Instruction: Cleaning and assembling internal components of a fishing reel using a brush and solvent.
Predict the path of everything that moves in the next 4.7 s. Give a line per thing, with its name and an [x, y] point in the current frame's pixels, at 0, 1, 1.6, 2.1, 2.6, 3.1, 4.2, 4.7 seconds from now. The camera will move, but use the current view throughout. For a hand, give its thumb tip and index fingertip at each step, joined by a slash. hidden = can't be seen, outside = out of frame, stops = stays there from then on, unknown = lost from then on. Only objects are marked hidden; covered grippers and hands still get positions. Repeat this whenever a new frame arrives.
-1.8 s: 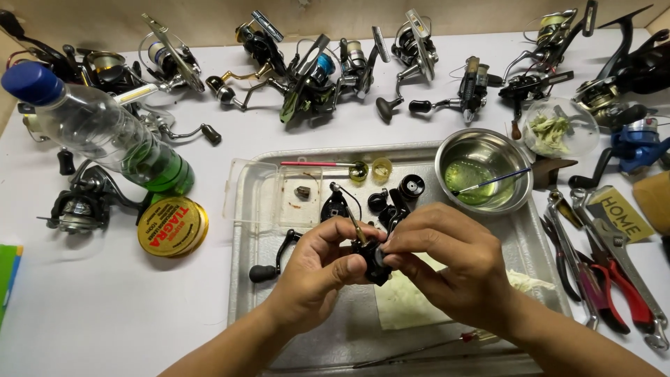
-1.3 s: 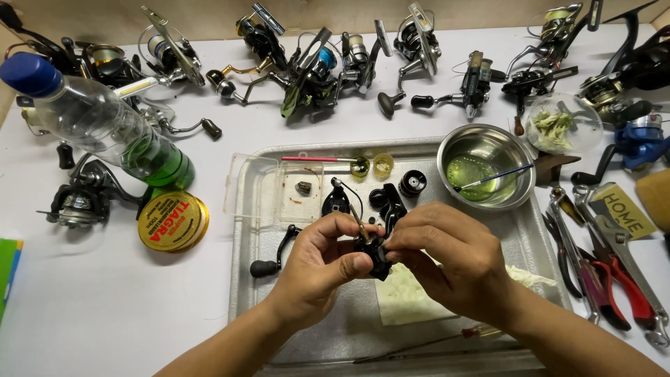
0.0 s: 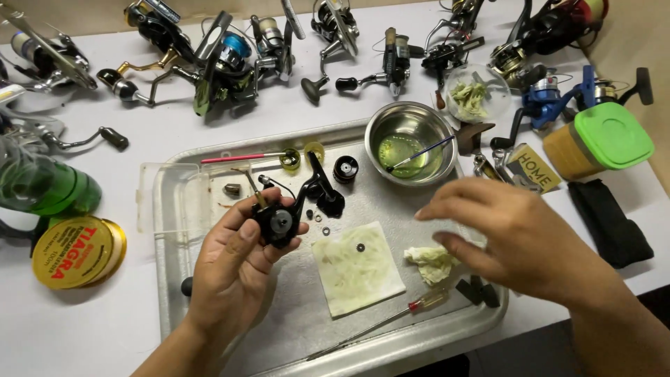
black reel body with shaft: [278, 222] [272, 230] [277, 245] [287, 257] [295, 256] [298, 255] stops
crumpled tissue: [429, 263] [445, 278] [417, 283] [390, 251] hidden hidden hidden hidden
left hand: [255, 224]/[274, 197] [250, 220]/[269, 203] [266, 221]/[273, 222] [283, 234]/[287, 233] [297, 245]/[297, 239] [295, 233]/[295, 239] stops
right hand: [436, 240]/[422, 220] [461, 265]/[456, 268] [432, 286]/[426, 260] [342, 252]/[341, 231] [309, 246]/[314, 236] [318, 235]/[323, 230] [321, 237]/[325, 234] [323, 237]/[325, 234]

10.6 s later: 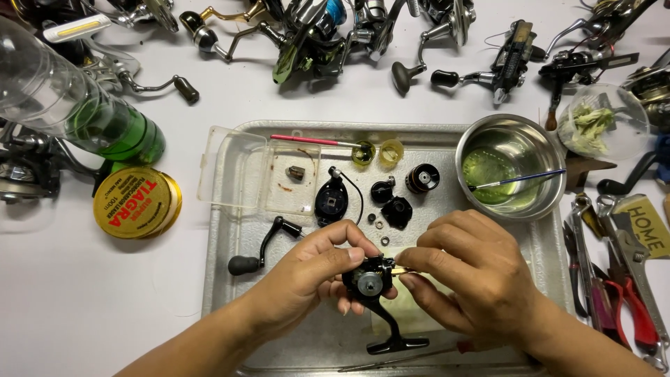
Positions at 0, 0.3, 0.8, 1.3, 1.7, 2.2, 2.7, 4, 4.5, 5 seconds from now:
black reel body with shaft: [368, 281] [368, 280] [368, 281] [368, 282] [367, 279] [367, 277] [367, 276] [360, 303] [358, 294] [357, 296]
crumpled tissue: hidden hidden hidden hidden [481, 308] [485, 310] [507, 313] [509, 333] stops
left hand: [366, 250]/[369, 259] [366, 251]/[371, 258] [366, 251]/[371, 260] [365, 251]/[373, 260] [361, 249]/[365, 254] [359, 257]/[366, 255] [357, 256]/[365, 253] [356, 279]/[370, 279] [355, 272]/[367, 271] [356, 272]/[366, 271]
right hand: [401, 271]/[406, 260] [400, 271]/[407, 264] [397, 271]/[407, 265] [399, 273]/[410, 266] [470, 228]/[462, 223] [502, 326]/[502, 309] [524, 317]/[511, 296] [375, 219]/[395, 219] [386, 215]/[395, 207] [374, 225]/[394, 216]

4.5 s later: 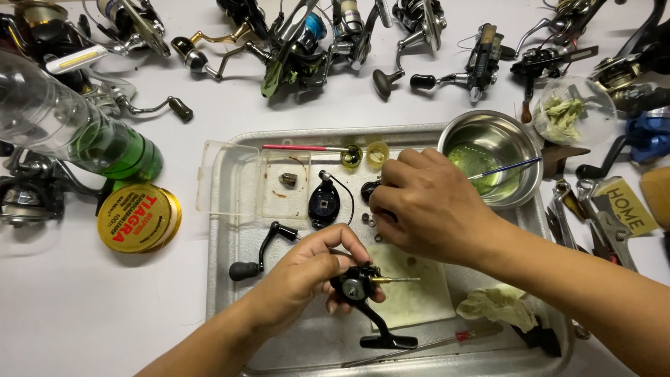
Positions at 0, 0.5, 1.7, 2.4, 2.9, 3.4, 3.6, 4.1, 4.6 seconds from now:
black reel body with shaft: [355, 286] [353, 288] [357, 274] [360, 275] [355, 266] [326, 232] [317, 224] [311, 225] [317, 225]
crumpled tissue: [494, 306] [494, 306] [494, 306] [494, 306] [494, 306] [487, 305] [497, 306] [516, 299] [502, 283]
small black bushing: [365, 218] [367, 217] [403, 247] [377, 262] hidden hidden hidden hidden hidden
left hand: [350, 265]/[361, 264] [351, 265]/[360, 264] [348, 254]/[379, 254] [353, 258]/[381, 252] [347, 247]/[373, 242] [304, 226]/[329, 207] [296, 225]/[317, 198] [286, 219]/[307, 198] [289, 216]/[308, 202]
right hand: [378, 212]/[385, 203] [367, 223]/[385, 212] [406, 251]/[402, 235] [379, 260]/[383, 251] [411, 236]/[412, 224] [515, 331]/[503, 302] [527, 314]/[517, 300] [539, 306]/[525, 288] [444, 250]/[438, 236]

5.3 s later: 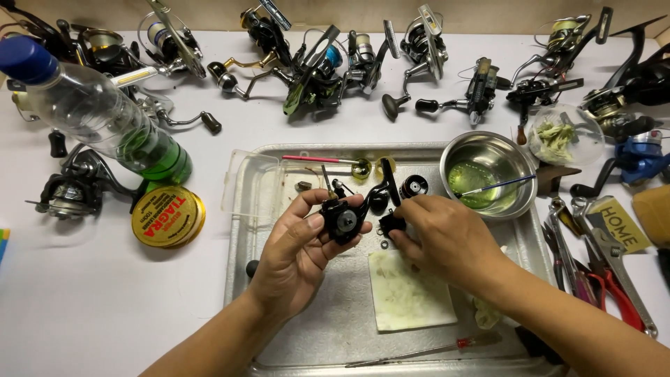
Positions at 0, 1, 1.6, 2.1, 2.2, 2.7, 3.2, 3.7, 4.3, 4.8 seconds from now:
black reel body with shaft: [344, 219] [342, 219] [340, 224] [345, 222] [350, 220] [362, 245] [353, 299] [363, 301] stops
black reel side cover: [392, 224] [414, 250] [413, 291] outside outside [457, 329] [460, 321] [456, 321] [437, 349] [437, 347]
left hand: [322, 219]/[327, 199] [328, 225]/[324, 199] [330, 230]/[330, 203] [325, 231]/[326, 200] [324, 230]/[323, 197] [322, 242]/[328, 225] [320, 290]/[322, 277] [327, 303]/[317, 289] [444, 376]/[435, 320] outside/[439, 321]
right hand: [394, 232]/[404, 219] [413, 264]/[414, 235] [428, 314]/[415, 314] outside outside outside/[458, 349] outside/[459, 344] [466, 348]/[456, 345] outside [451, 354]/[445, 337]

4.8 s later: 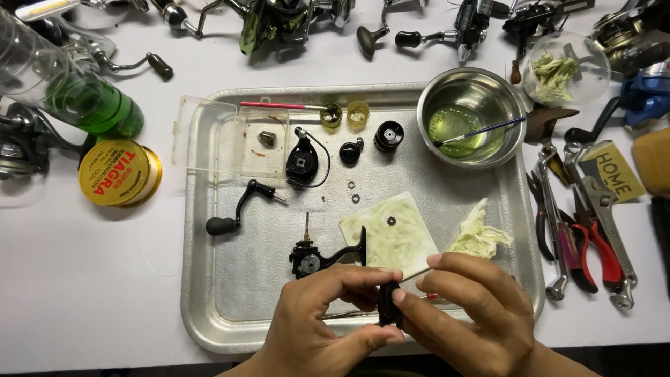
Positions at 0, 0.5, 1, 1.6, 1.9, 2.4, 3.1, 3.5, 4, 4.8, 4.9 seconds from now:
black reel side cover: [389, 304] [376, 292] [366, 286] [305, 254] [311, 259] [327, 265] [348, 279] [358, 281] [360, 282] [353, 295] [354, 314]
left hand: [405, 339]/[394, 278] [388, 326]/[376, 267] [379, 321]/[369, 264] [304, 277]/[297, 230] [299, 277]/[305, 236] [314, 278]/[324, 241] [348, 299]/[354, 254] [348, 302]/[363, 259] [354, 301]/[362, 262] [351, 314]/[355, 267] [359, 338]/[361, 290]
right hand: [405, 311]/[401, 294] [424, 350]/[398, 290] [425, 327]/[417, 311] [370, 206]/[370, 202] [361, 196]/[369, 194] [367, 206]/[372, 198] [358, 274]/[359, 271] [368, 284]/[377, 263] [368, 281]/[375, 265] [366, 296]/[367, 283] [368, 313]/[370, 299]

